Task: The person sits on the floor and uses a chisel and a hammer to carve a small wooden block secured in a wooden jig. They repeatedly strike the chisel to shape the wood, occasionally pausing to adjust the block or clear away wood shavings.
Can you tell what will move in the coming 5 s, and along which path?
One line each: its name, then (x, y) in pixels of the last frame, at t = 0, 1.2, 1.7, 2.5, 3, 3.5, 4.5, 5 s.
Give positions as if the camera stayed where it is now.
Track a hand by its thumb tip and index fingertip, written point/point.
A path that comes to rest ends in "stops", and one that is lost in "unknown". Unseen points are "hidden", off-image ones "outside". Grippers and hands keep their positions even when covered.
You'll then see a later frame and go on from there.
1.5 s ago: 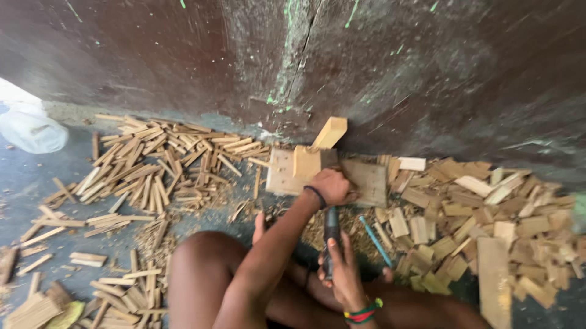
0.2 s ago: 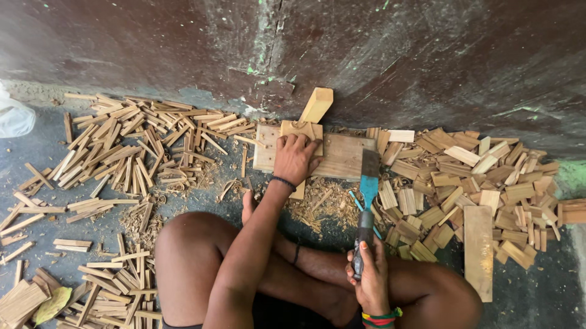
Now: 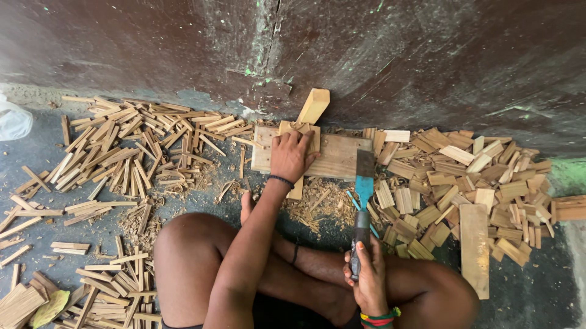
wide chisel with blue blade and dark handle: (363, 214) (329, 218) (322, 210) (319, 185) (366, 216) (357, 211) (328, 207) (320, 181)
left hand: (318, 154)/(312, 130) (359, 205)/(348, 198) (352, 192)/(342, 190) (344, 168)/(335, 166) (308, 155)/(307, 140) (317, 158)/(317, 136) (353, 187)/(339, 184) (348, 162)/(340, 159)
right hand: (360, 244)/(361, 233) (342, 249)/(337, 236) (326, 240)/(324, 232) (326, 215)/(318, 217) (358, 244)/(358, 239) (352, 243)/(352, 235) (330, 238)/(326, 237) (317, 207)/(316, 210)

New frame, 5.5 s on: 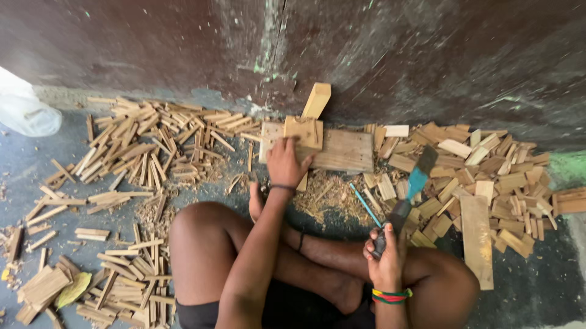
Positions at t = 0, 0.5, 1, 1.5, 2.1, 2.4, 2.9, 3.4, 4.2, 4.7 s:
wide chisel with blue blade and dark handle: (406, 202) (381, 198) (363, 197) (357, 188) (363, 187) stops
thin wooden strip: hidden hidden hidden hidden hidden hidden hidden (324, 141) (306, 145) (310, 137)
left hand: (312, 155)/(296, 140) (308, 138)/(305, 135) (119, 287)/(101, 280) outside (144, 160)/(138, 156) (141, 172)/(135, 174) (170, 153)/(176, 149) (319, 136)/(325, 136) (301, 140)/(309, 138) (297, 136)/(313, 125)
right hand: (390, 224)/(384, 226) (367, 225)/(369, 225) (352, 224)/(351, 224) (344, 209)/(345, 210) (350, 206)/(350, 209) (349, 204)/(350, 207) (350, 206)/(349, 211) (349, 208)/(349, 209) (344, 213)/(344, 213) (347, 209)/(348, 210)

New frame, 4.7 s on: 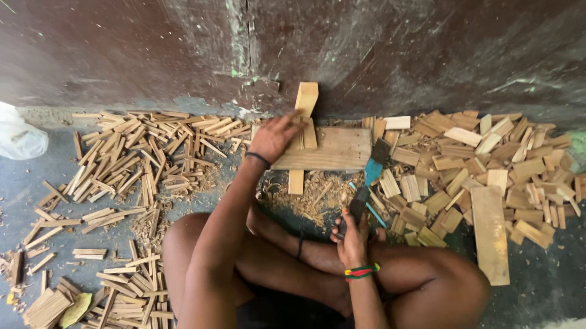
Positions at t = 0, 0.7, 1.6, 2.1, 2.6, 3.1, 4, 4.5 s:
left hand: (290, 137)/(305, 124) (290, 156)/(293, 130) (291, 141)/(297, 133) (207, 148)/(192, 145) (144, 159)/(138, 154) (175, 145)/(192, 130) (155, 129)/(156, 117) (169, 124)/(175, 120)
right hand: (346, 211)/(348, 212) (346, 220)/(348, 220) (345, 217)/(348, 215) (342, 213)/(346, 213) (341, 213)/(345, 214) (339, 210)/(343, 211) (339, 208)/(343, 208) (335, 208)/(341, 208)

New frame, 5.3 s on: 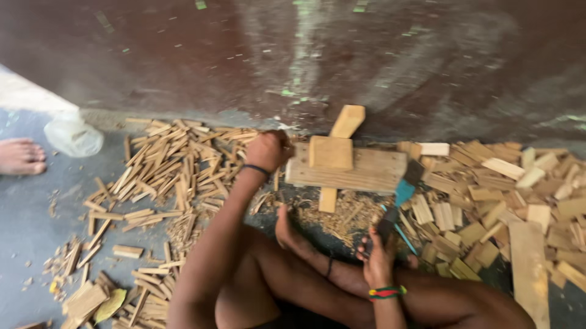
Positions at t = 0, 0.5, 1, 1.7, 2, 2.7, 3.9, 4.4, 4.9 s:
wide chisel with blue blade and dark handle: (395, 208) (395, 208) (399, 221) (396, 235) (378, 233) (360, 229) (349, 196) (362, 212) (364, 230)
left hand: (293, 148)/(285, 142) (347, 148)/(335, 148) (338, 155)/(331, 143) (340, 162)/(332, 155) (347, 157)/(337, 146) (391, 220)/(380, 213) (377, 198)/(363, 197) (393, 206)/(378, 198) (395, 222)/(376, 217)
right hand: (371, 229)/(373, 230) (373, 229)/(374, 230) (377, 245)/(380, 243) (375, 269)/(383, 262) (365, 269)/(388, 247) (369, 261)/(370, 242) (351, 224)/(355, 210) (365, 240)/(372, 222) (369, 264)/(376, 241)

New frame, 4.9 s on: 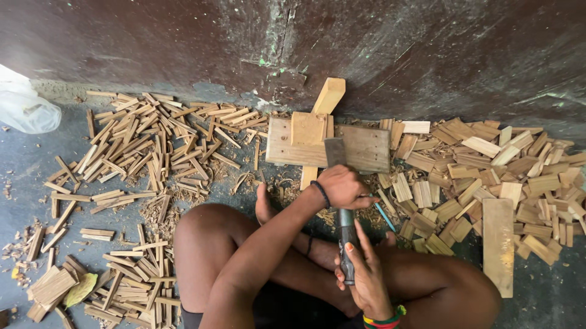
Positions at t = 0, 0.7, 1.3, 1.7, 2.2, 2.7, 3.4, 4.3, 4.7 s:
wide chisel with blue blade and dark handle: (344, 212) (342, 209) (339, 199) (336, 178) (356, 203) (347, 210) (339, 209) (339, 205) (337, 197)
left hand: (375, 203)/(357, 198) (368, 199)/(356, 199) (365, 186)/(354, 186) (364, 165)/(356, 165) (385, 192)/(375, 188) (376, 199)/(367, 195) (369, 196)/(357, 195) (365, 189)/(359, 187) (363, 181)/(349, 183)
right hand: (349, 247)/(356, 223) (348, 245)/(354, 222) (339, 231)/(348, 210) (335, 206)/(346, 187) (361, 238)/(366, 215) (355, 243)/(359, 221) (347, 242)/(351, 221) (345, 239)/(349, 217) (336, 228)/(345, 208)

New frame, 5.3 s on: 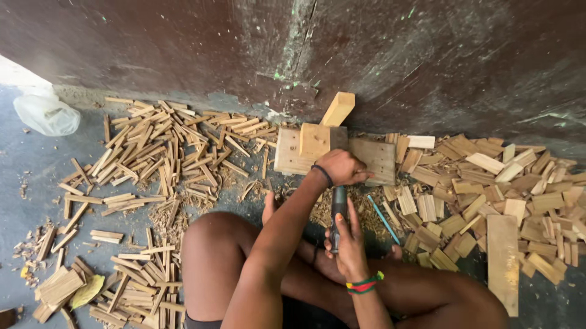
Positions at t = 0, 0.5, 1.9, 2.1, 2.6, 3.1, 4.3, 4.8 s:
wide chisel with blue blade and dark handle: (340, 189) (365, 208) (362, 221) (361, 221) (353, 223) (348, 220) (333, 184) (356, 204)
left hand: (370, 176)/(357, 174) (331, 158)/(327, 146) (325, 152)/(320, 146) (324, 151)/(319, 148) (378, 199)/(372, 179) (381, 211)/(365, 205) (371, 172)/(351, 170) (388, 199)/(373, 191)
right hand: (338, 216)/(348, 199) (362, 234)/(370, 219) (364, 253)/(372, 234) (362, 252)/(370, 233) (360, 256)/(365, 235) (357, 252)/(361, 231) (333, 213)/(343, 197) (367, 236)/(369, 216)

